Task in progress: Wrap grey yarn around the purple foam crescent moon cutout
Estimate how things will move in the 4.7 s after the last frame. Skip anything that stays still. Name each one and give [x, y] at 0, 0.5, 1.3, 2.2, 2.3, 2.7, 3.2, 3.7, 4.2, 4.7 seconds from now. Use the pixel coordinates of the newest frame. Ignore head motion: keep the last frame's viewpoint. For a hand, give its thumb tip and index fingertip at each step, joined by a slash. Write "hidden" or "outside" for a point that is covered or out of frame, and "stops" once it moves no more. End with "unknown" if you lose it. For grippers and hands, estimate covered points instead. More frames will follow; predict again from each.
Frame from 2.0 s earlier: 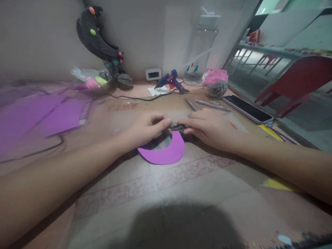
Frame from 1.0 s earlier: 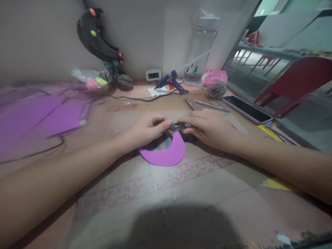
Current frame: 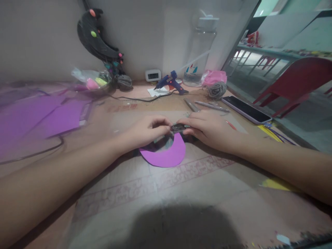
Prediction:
purple foam crescent moon: [171, 158] [171, 159] [172, 159] [171, 159] [174, 161] [174, 161] [174, 159] [175, 163] stops
left hand: [171, 129]/[171, 133] [171, 130]/[172, 132] [172, 124]/[169, 134] [175, 133]/[172, 134] [176, 133]/[172, 135] [175, 133]/[172, 134] [174, 132]/[171, 134] [178, 135]/[172, 136] stops

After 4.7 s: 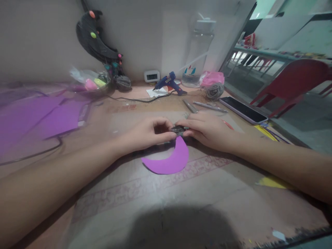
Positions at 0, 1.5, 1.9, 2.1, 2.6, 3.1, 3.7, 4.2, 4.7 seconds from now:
purple foam crescent moon: [174, 164] [171, 157] [171, 157] [171, 157] [171, 157] [170, 157] [169, 154] [170, 153] [172, 154]
yellow-handled pliers: [184, 129] [192, 137] [192, 139] [192, 139] [192, 139] [191, 140] [190, 125] [190, 126] [193, 136]
grey yarn strands: [177, 133] [177, 129] [178, 129] [178, 130] [177, 130] [177, 129] [174, 127] [174, 127] [178, 128]
left hand: [178, 136]/[172, 137] [177, 131]/[172, 132] [176, 130]/[174, 130] [171, 122]/[167, 126] [168, 118]/[167, 117] [175, 125]/[172, 129] [172, 122]/[169, 127] [172, 122]/[169, 125] [175, 127]/[175, 126]
right hand: [182, 133]/[175, 126] [181, 144]/[184, 141] [182, 144]/[190, 145] [182, 144]/[190, 144] [182, 144]/[190, 144] [182, 145]/[186, 145] [185, 128]/[180, 122] [183, 133]/[180, 128] [187, 139]/[191, 141]

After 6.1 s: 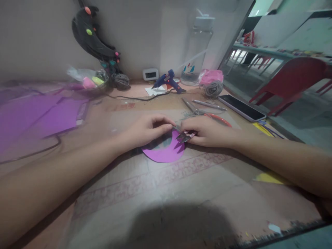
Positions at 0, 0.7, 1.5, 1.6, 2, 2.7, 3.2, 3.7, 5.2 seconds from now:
purple foam crescent moon: [171, 154] [169, 149] [173, 149] [173, 148] [171, 148] [169, 146] [169, 146] [168, 145] [169, 142]
yellow-handled pliers: [189, 136] [192, 127] [184, 122] [185, 121] [184, 123] [184, 126] [184, 126] [184, 122] [184, 120]
left hand: [173, 127]/[175, 128] [172, 126]/[172, 125] [171, 124]/[169, 124] [171, 124]/[169, 124] [171, 124]/[169, 124] [171, 125]/[169, 127] [171, 126]/[169, 127] [169, 124]/[169, 124] [169, 122]/[168, 122]
right hand: [184, 138]/[187, 140] [187, 119]/[182, 119] [181, 125]/[173, 121] [181, 124]/[173, 120] [181, 128]/[173, 125] [181, 130]/[173, 127] [181, 130]/[175, 130] [181, 127]/[174, 124] [182, 125]/[178, 125]

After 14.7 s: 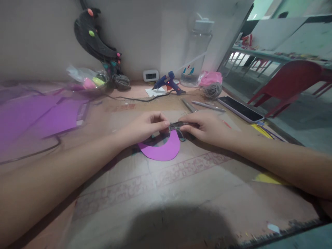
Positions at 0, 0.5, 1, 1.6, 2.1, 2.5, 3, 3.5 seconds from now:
yellow-handled pliers: [184, 124] [184, 124] [189, 120] [190, 136] [187, 125] [184, 123] stops
left hand: [171, 124]/[167, 128] [170, 125]/[167, 128] [170, 123]/[167, 126] [176, 128]/[175, 128] [175, 130]/[170, 136] stops
right hand: [181, 128]/[177, 125] [181, 129]/[177, 126] [181, 126]/[182, 122] [184, 140]/[189, 142] [182, 131]/[179, 125] [181, 127]/[176, 126] [181, 127]/[180, 130] [181, 128]/[180, 131]

